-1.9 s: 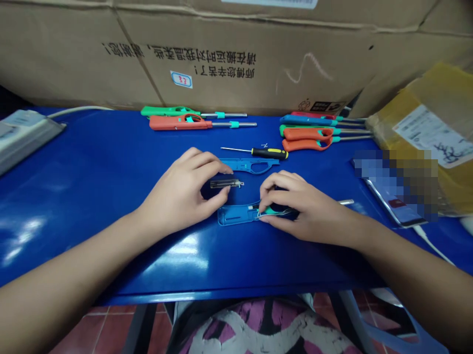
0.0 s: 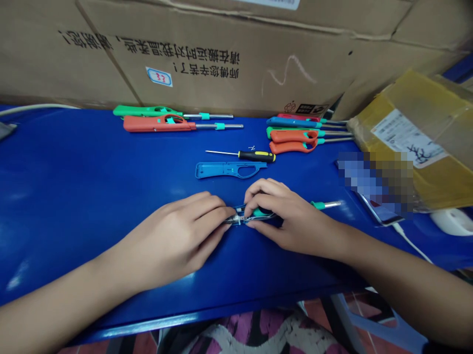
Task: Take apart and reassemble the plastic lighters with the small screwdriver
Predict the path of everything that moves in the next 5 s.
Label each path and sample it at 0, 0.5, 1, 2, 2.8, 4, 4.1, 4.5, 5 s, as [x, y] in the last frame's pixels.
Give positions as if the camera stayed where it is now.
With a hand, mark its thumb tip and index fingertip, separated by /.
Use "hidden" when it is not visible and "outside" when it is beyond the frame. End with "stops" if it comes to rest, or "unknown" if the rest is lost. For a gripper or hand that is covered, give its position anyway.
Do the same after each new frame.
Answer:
clear lighter fuel tank: [227, 220] [223, 223] [225, 220] [229, 207] [226, 220] stops
left hand: [226, 229]/[240, 217] [224, 230]/[237, 220] [227, 228]/[241, 215] [236, 212]/[243, 193] [233, 228]/[257, 203] [231, 225]/[252, 210] [231, 225]/[252, 211] [232, 227]/[247, 210] [233, 228]/[247, 212]
right hand: [252, 223]/[248, 221] [254, 216]/[251, 221] [252, 214]/[248, 217] stops

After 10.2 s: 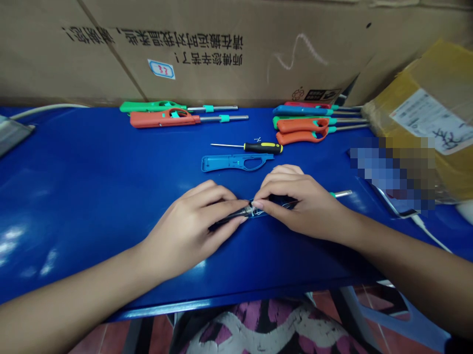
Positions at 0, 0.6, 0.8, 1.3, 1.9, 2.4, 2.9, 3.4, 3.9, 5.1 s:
blue lighter body with metal nozzle: [265, 207] [266, 206] [267, 205] [266, 203] [265, 202] [266, 202] [267, 202] [267, 203] [268, 202] [261, 198]
clear lighter fuel tank: [234, 215] [235, 213] [235, 214] [234, 209] [234, 211] [234, 211] [234, 214] [234, 212] [235, 210] [227, 202]
left hand: [242, 220]/[253, 206] [242, 218]/[254, 205] [243, 218]/[254, 204] [239, 206]/[249, 197] [241, 207]/[245, 200] [245, 216]/[248, 210] [241, 216]/[247, 210] [235, 201]/[242, 191] [238, 223]/[257, 206] [222, 214]/[252, 202]
right hand: [255, 202]/[257, 208] [258, 207]/[261, 213] [261, 206]/[261, 209] [265, 195]/[259, 191] [254, 204]/[251, 198] [258, 200]/[253, 198] [251, 208]/[252, 199] [251, 207]/[252, 199] [275, 194]/[271, 186] [273, 202]/[277, 204]

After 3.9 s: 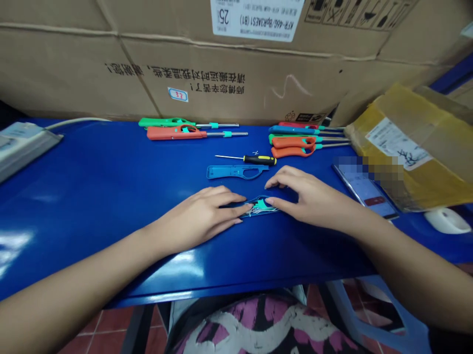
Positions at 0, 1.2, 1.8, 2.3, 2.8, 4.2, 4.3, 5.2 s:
left hand: [238, 222]/[253, 208] [224, 215]/[250, 206] [225, 215]/[249, 207] [226, 215]/[250, 206] [224, 216]/[251, 208] [227, 216]/[252, 208] [227, 216]/[252, 208] [228, 204]/[235, 200]
right hand: [269, 199]/[266, 192] [267, 205]/[270, 208] [270, 206]/[270, 209] [264, 211]/[264, 211] [271, 203]/[272, 206] [273, 202]/[282, 202] stops

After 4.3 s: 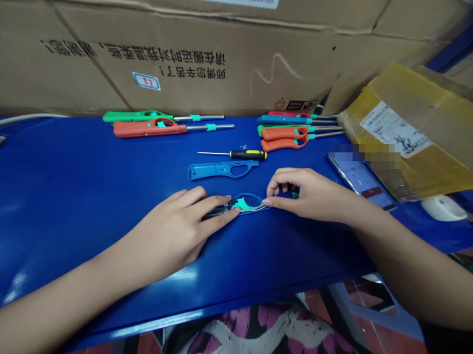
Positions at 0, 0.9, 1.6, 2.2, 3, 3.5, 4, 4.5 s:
left hand: [212, 223]/[241, 211] [211, 210]/[220, 204] [216, 221]/[242, 214] [217, 219]/[243, 211] [215, 220]/[242, 208] [216, 215]/[235, 203] [214, 210]/[223, 206] [213, 207]/[223, 203]

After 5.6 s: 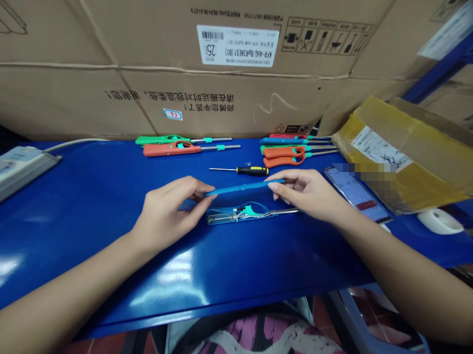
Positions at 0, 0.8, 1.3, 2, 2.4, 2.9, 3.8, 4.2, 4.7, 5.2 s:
blue lighter casing half: [244, 187] [241, 206] [240, 211] [238, 212] [239, 209] [236, 210] [239, 214] [237, 204] stops
left hand: [212, 197]/[209, 199] [221, 218]/[227, 203] [222, 223]/[229, 208] [222, 224]/[225, 210] [224, 223]/[226, 207] [223, 221]/[227, 213] [230, 227]/[235, 213] [220, 216]/[227, 207] [225, 206]/[224, 216] [227, 216]/[237, 200]
right hand: [268, 183]/[265, 185] [273, 209]/[267, 208] [274, 216]/[274, 215] [269, 214]/[276, 217] [264, 212]/[268, 206] [263, 209]/[264, 209] [257, 219]/[251, 208] [267, 205]/[264, 201] [263, 207]/[265, 206] [256, 217]/[249, 201]

